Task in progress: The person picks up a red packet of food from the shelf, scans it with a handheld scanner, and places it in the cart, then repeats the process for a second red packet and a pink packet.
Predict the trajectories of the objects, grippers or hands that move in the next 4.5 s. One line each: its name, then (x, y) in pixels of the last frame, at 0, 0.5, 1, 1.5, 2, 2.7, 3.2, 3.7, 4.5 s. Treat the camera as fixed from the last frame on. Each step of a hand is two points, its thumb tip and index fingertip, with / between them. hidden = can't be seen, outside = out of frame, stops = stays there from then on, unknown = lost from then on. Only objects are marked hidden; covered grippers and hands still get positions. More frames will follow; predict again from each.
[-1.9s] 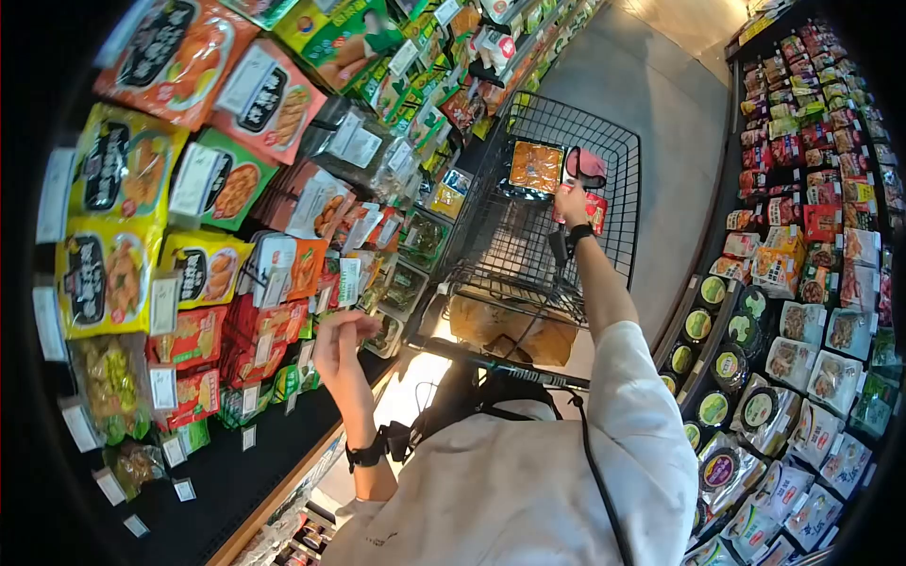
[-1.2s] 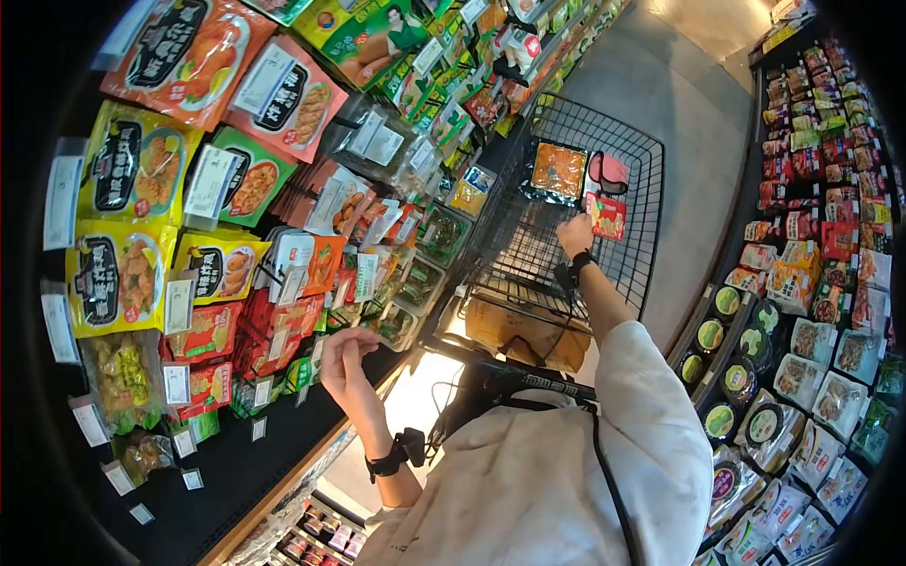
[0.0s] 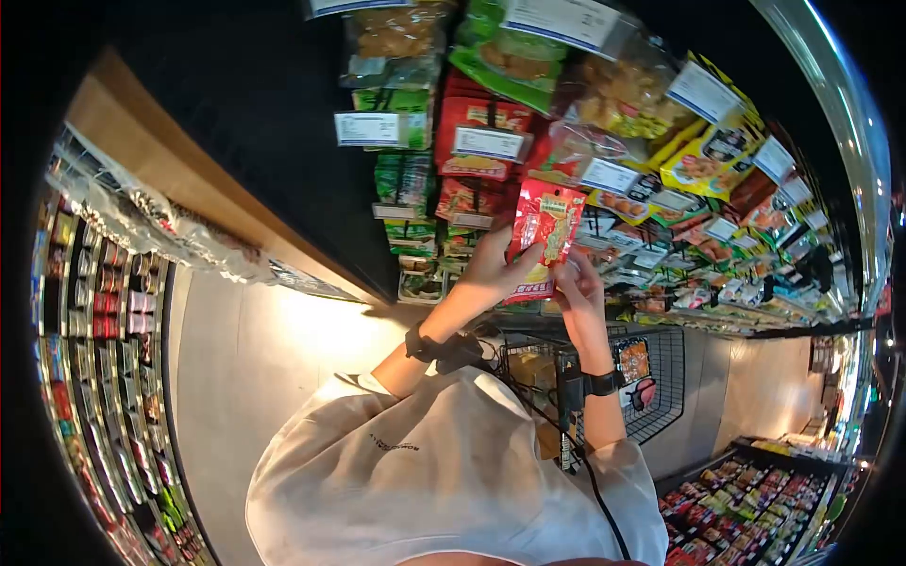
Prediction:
red food packet: (544, 235) (501, 194) (486, 170) (476, 149) stops
pink and black cloth: (641, 393) (641, 393) (641, 393) (641, 393) (641, 393) (641, 393) (646, 392) (647, 403) (589, 367)
left hand: (539, 249)/(540, 236) (464, 203)/(450, 156) (456, 201)/(461, 171) (519, 267)/(532, 264) (642, 442)/(676, 438) (657, 393)/(672, 386) (615, 370)/(617, 364) (620, 359)/(622, 353) (591, 354)/(592, 339)
right hand: (559, 272)/(560, 248) (516, 218)/(521, 196) (500, 205)/(506, 185) (559, 257)/(563, 238) (658, 358)/(658, 349) (702, 398)/(702, 397) (636, 389)/(644, 387) (647, 398)/(650, 402) (614, 365)/(617, 342)

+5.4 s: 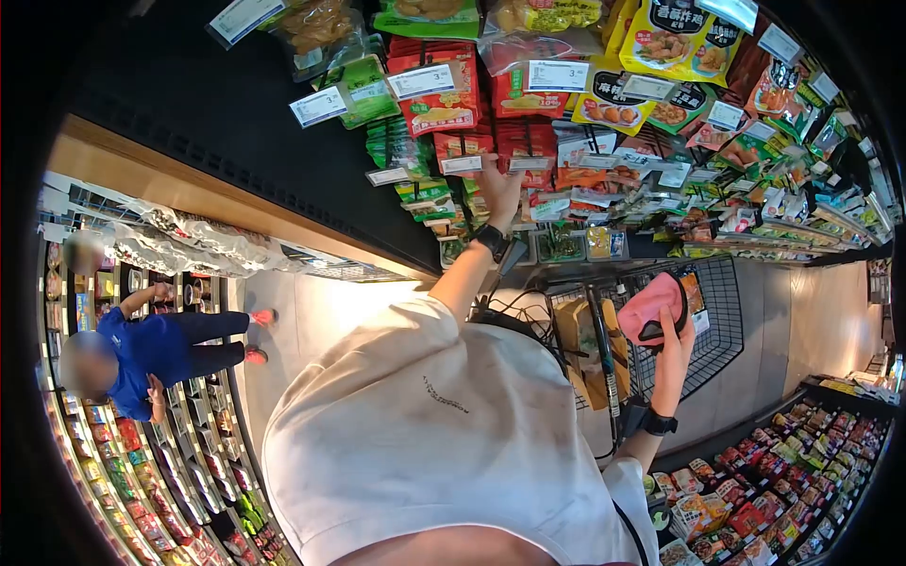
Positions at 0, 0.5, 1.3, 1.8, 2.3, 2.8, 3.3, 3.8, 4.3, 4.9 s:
pink and black cloth: (654, 308) (660, 310) (656, 246) (631, 223) (593, 203) (563, 230) (646, 255) (704, 302) (725, 365) (733, 351)
red food packet: (527, 153) (528, 172) (578, 240) (597, 242) (566, 211) (523, 204) (625, 252) (673, 267) (714, 296) (724, 298)
left hand: (524, 168)/(492, 152) (532, 176)/(519, 172) (570, 209)/(579, 210) (600, 191)/(622, 193) (553, 167)/(584, 170) (495, 165)/(514, 167) (630, 230)/(646, 225) (687, 250)/(692, 256) (732, 275)/(727, 280) (682, 256)/(684, 255)
right hand: (667, 309)/(668, 296) (671, 309)/(673, 295) (656, 254)/(666, 230) (596, 234)/(629, 187) (561, 242)/(566, 196) (538, 229)/(549, 200) (631, 267)/(635, 240) (692, 309)/(709, 281) (736, 346)/(729, 324) (738, 340)/(737, 327)

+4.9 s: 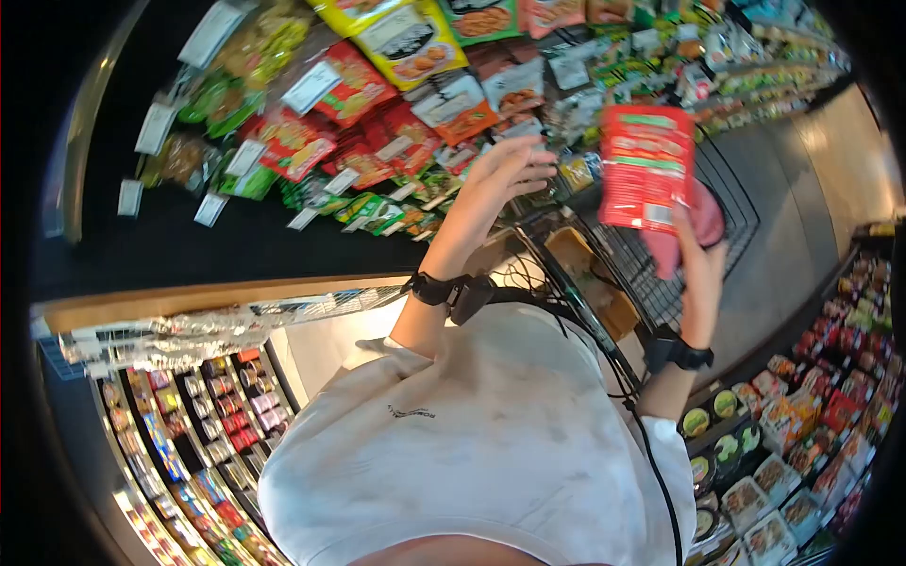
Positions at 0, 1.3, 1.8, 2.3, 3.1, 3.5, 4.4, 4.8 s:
pink and black cloth: (687, 226) (572, 209) (421, 172) (436, 170) (488, 191) (428, 197) (541, 216) (584, 216)
red food packet: (647, 167) hidden (649, 278) stops
red food packet: hidden (430, 170) (433, 178) (429, 122) (464, 151) (444, 126) (470, 146) (497, 147)
left hand: (518, 148)/(540, 145) (391, 166)/(391, 180) (393, 159)/(412, 147) (365, 123)/(417, 101) (431, 121)/(447, 86) (361, 110)/(458, 80) (385, 110)/(430, 98) (387, 102)/(462, 80)
right hand: (680, 209)/(683, 194) (576, 196)/(591, 190) (420, 187)/(426, 147) (427, 205)/(408, 167) (464, 207)/(474, 160) (430, 231)/(400, 187) (543, 190)/(542, 152) (570, 213)/(576, 172)

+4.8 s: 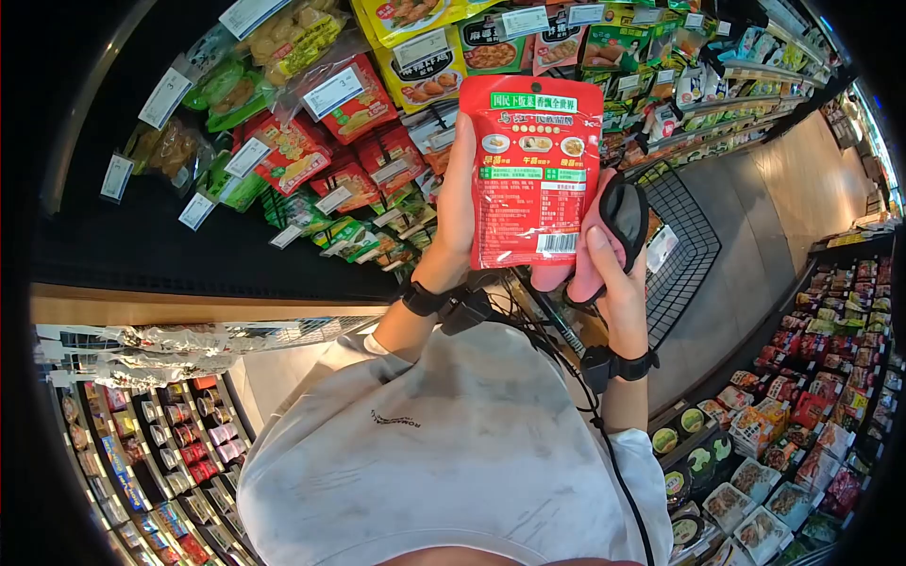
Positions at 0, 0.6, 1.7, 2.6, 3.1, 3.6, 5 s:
pink and black cloth: (604, 236) (660, 244) (629, 286) (611, 255) (512, 204) (502, 164) (497, 169)
red food packet: (529, 173) (591, 183) (610, 272) (605, 281) stops
red food packet: hidden hidden hidden (422, 158) (481, 225) (510, 175) (489, 165)
left hand: (452, 114)/(512, 108) (534, 129)/(583, 125) (385, 191)/(374, 191) (381, 186)/(375, 193) (436, 204)/(442, 201) (463, 147)/(503, 140) (416, 125)/(480, 109)
right hand: (596, 233)/(595, 199) (641, 245)/(642, 221) (631, 279)/(634, 276) (615, 249)/(622, 240) (505, 201)/(508, 189) (484, 184)/(504, 130) (472, 168)/(512, 96)

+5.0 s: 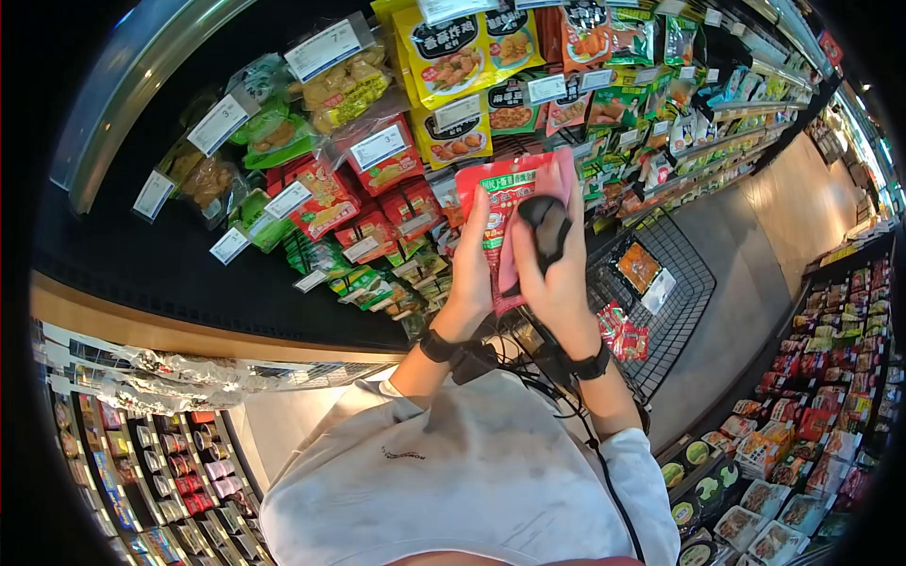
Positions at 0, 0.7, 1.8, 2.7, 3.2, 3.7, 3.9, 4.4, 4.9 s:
pink and black cloth: (539, 231) (603, 281) (654, 311) (570, 255) (453, 261) (495, 239) (551, 209) (614, 252) (600, 249)
red food packet: (503, 219) (534, 245) (613, 329) (613, 329) hidden hidden hidden hidden hidden
red food packet: hidden hidden (409, 207) (395, 245) (438, 243) (492, 208) (522, 221) (569, 212) (598, 218)
left hand: (471, 189)/(521, 177) (543, 195)/(559, 203) (411, 229)/(393, 225) (418, 240)/(410, 236) (427, 227)/(446, 226) (456, 182)/(495, 186) (512, 196)/(521, 186) (544, 192)/(547, 180) (570, 205)/(601, 199)
right hand: (517, 229)/(553, 170) (588, 276)/(590, 256) (655, 302)/(656, 295) (570, 246)/(576, 235) (445, 281)/(439, 237) (483, 273)/(473, 229) (538, 209)/(559, 170) (609, 251)/(600, 238) (590, 259)/(620, 221)

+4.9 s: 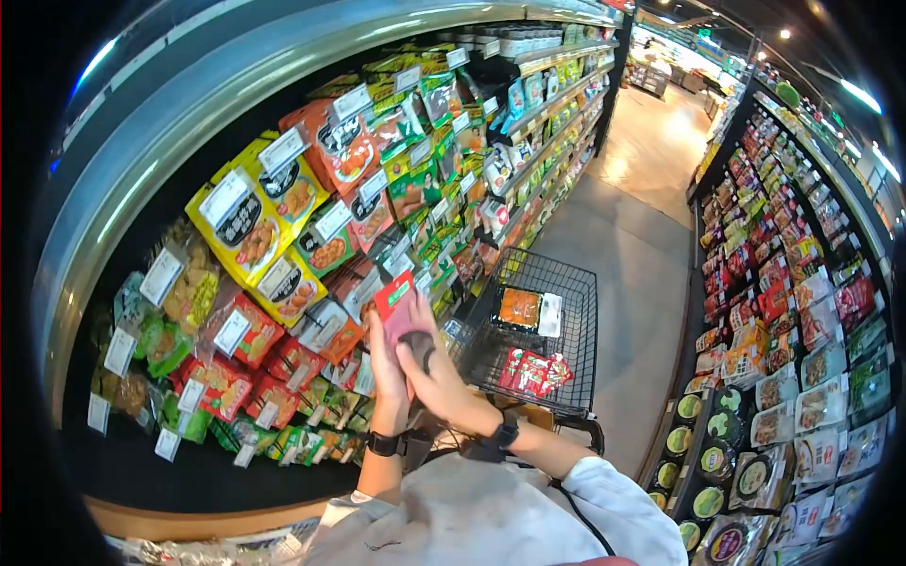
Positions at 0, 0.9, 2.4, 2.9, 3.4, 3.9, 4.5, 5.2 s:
pink and black cloth: (411, 335) (308, 398) (544, 354) (524, 345) (380, 360) (379, 376) (409, 347) (456, 350)
red food packet: (398, 311) (331, 366) (491, 322) (346, 397) (346, 397) hidden hidden hidden
left hand: (368, 316)/(399, 293) (276, 375)/(294, 346) (422, 340)/(433, 330) (375, 464)/(375, 439) (337, 397)/(316, 345) (369, 357)/(369, 335) (393, 324)/(395, 314) (452, 334)/(454, 324)
right hand: (402, 349)/(420, 302) (329, 417)/(289, 374) (540, 340)/(540, 342) (525, 334)/(530, 326) (430, 346)/(430, 331) (397, 351)/(389, 329) (447, 350)/(432, 339) (464, 338)/(473, 324)

